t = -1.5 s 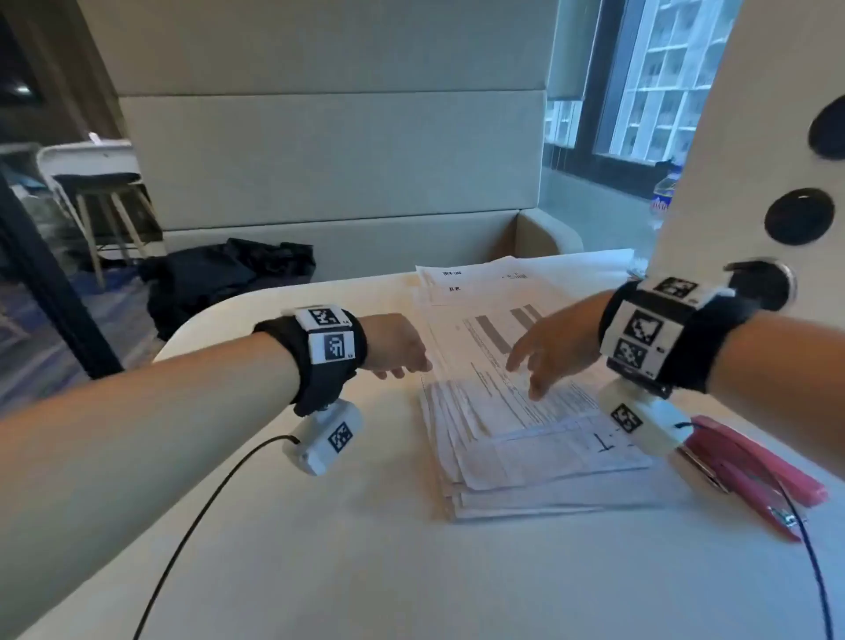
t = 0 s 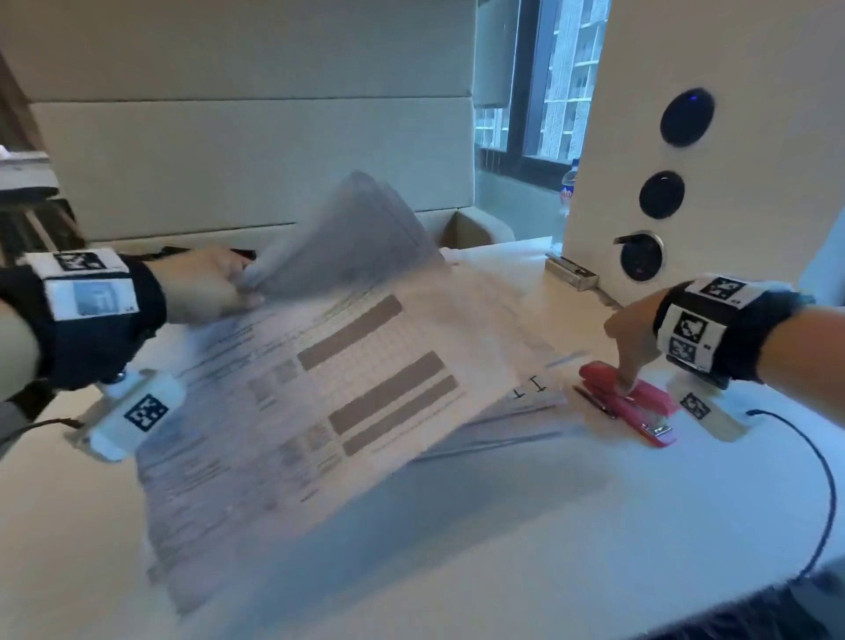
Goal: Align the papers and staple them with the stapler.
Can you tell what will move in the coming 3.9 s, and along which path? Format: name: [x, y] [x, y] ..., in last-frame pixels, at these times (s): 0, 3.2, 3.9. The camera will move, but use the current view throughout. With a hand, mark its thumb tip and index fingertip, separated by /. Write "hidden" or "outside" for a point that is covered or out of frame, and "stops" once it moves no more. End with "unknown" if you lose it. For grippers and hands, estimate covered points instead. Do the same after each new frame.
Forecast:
printed papers with gray table bars: [337, 389] outside outside
red stapler: [629, 400] [403, 522] [377, 533]
left hand: [266, 306]/[256, 312] [373, 617]/[363, 453] [382, 617]/[383, 461]
right hand: [609, 391]/[621, 342] [394, 548]/[404, 506] [362, 570]/[337, 529]

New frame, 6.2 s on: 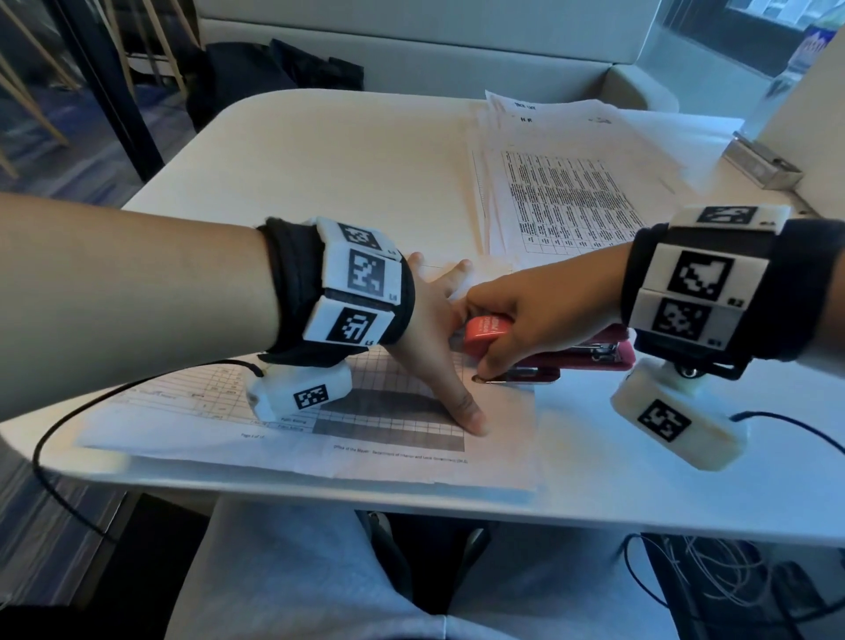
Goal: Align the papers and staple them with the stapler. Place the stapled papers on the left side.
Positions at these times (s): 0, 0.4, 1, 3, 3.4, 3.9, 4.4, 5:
right hand: [471, 374]/[465, 348] [476, 370]/[470, 348] [463, 344]/[489, 316] unknown

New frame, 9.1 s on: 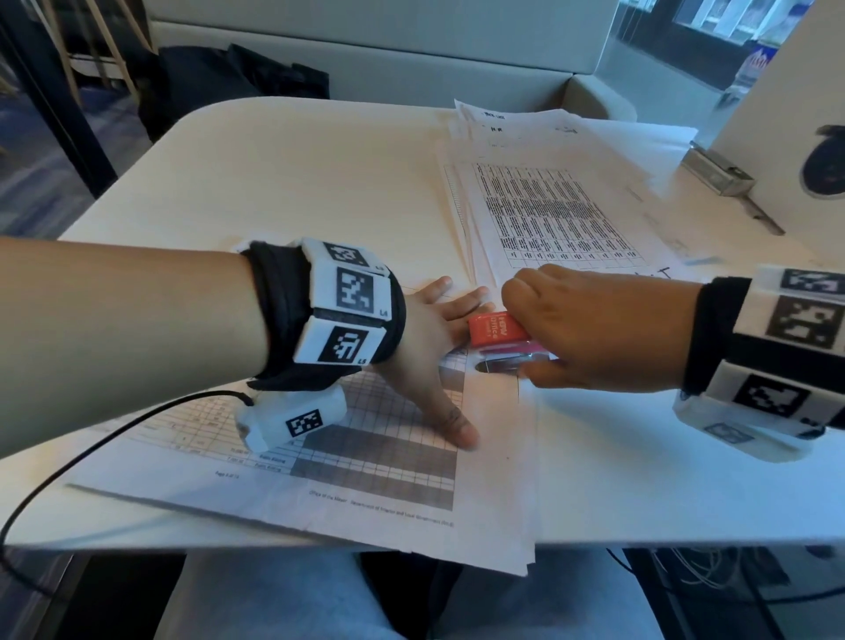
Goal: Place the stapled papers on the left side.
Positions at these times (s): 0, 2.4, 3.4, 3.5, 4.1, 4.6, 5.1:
red stapler: [512, 340] [515, 338] [575, 362] [579, 368] stops
left hand: [485, 440]/[509, 312] [472, 441]/[508, 304] [499, 366]/[499, 353] [499, 376]/[493, 364] [495, 364]/[491, 360] stops
right hand: [509, 369]/[518, 322] [470, 356]/[524, 336] [526, 370]/[564, 339] [534, 383]/[568, 343] [539, 403]/[566, 345] stops

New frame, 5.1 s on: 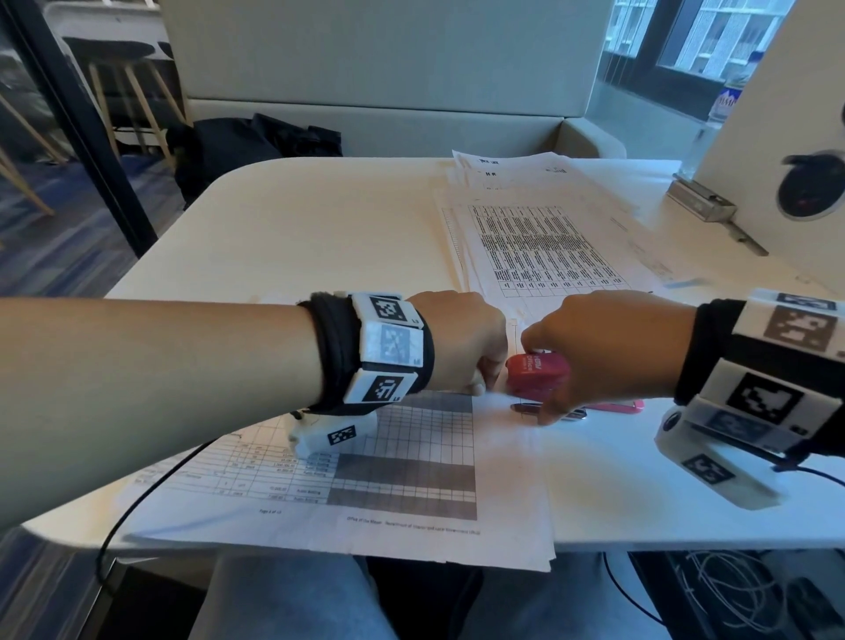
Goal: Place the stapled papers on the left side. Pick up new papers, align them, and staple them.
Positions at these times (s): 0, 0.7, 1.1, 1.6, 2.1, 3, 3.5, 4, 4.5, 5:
printed papers with gray table bars: [380, 442] [380, 442] [380, 442] [380, 442] [380, 442] [380, 442] [380, 442] [380, 442] [368, 432] [428, 212]
red stapler: [558, 385] [558, 384] [558, 384] hidden hidden hidden hidden hidden [632, 394] [722, 341]

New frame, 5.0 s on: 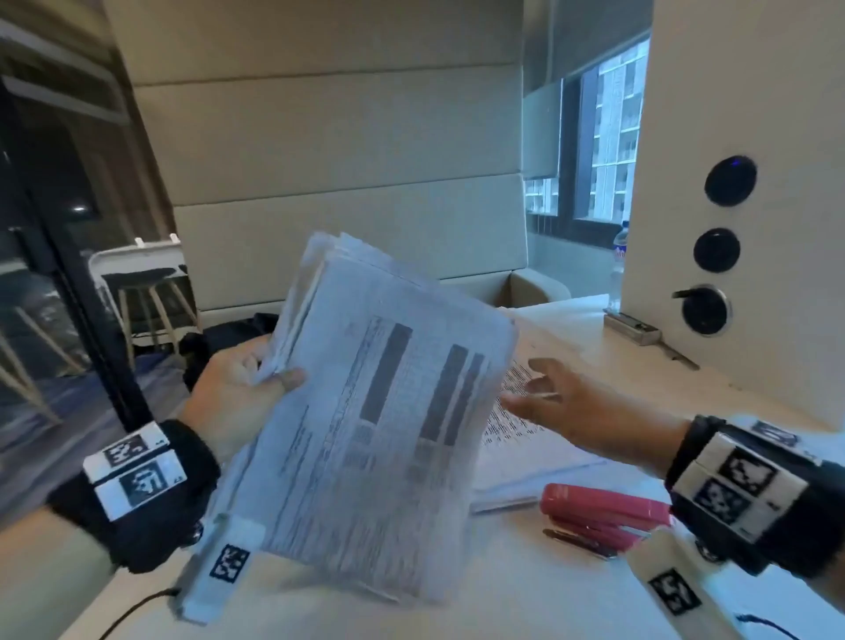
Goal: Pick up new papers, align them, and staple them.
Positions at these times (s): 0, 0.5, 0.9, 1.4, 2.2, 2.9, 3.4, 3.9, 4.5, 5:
printed papers with gray table bars: [376, 422] [419, 348] [437, 402] [432, 401] [430, 406] [475, 440] [494, 507] [497, 499] [449, 479] [292, 474]
red stapler: [605, 519] [605, 519] [605, 519] [605, 519] [610, 527] [550, 172] [428, 228] [433, 239] [488, 220] [487, 451]
left hand: [311, 369]/[312, 349] [325, 342]/[311, 296] [353, 360]/[353, 335] [353, 357]/[356, 335] [358, 413]/[363, 400] [385, 394]/[411, 403] [431, 403]/[440, 447] [429, 390]/[423, 440] [376, 371]/[376, 410] [237, 414]/[210, 415]
right hand: [488, 392]/[519, 361] [492, 307]/[492, 287] [476, 341]/[473, 326] [470, 323]/[472, 314] [560, 534]/[559, 486] [573, 121]/[577, 130] [443, 161]/[436, 219] [440, 160]/[428, 217] [522, 140]/[498, 173] [460, 449]/[458, 414]

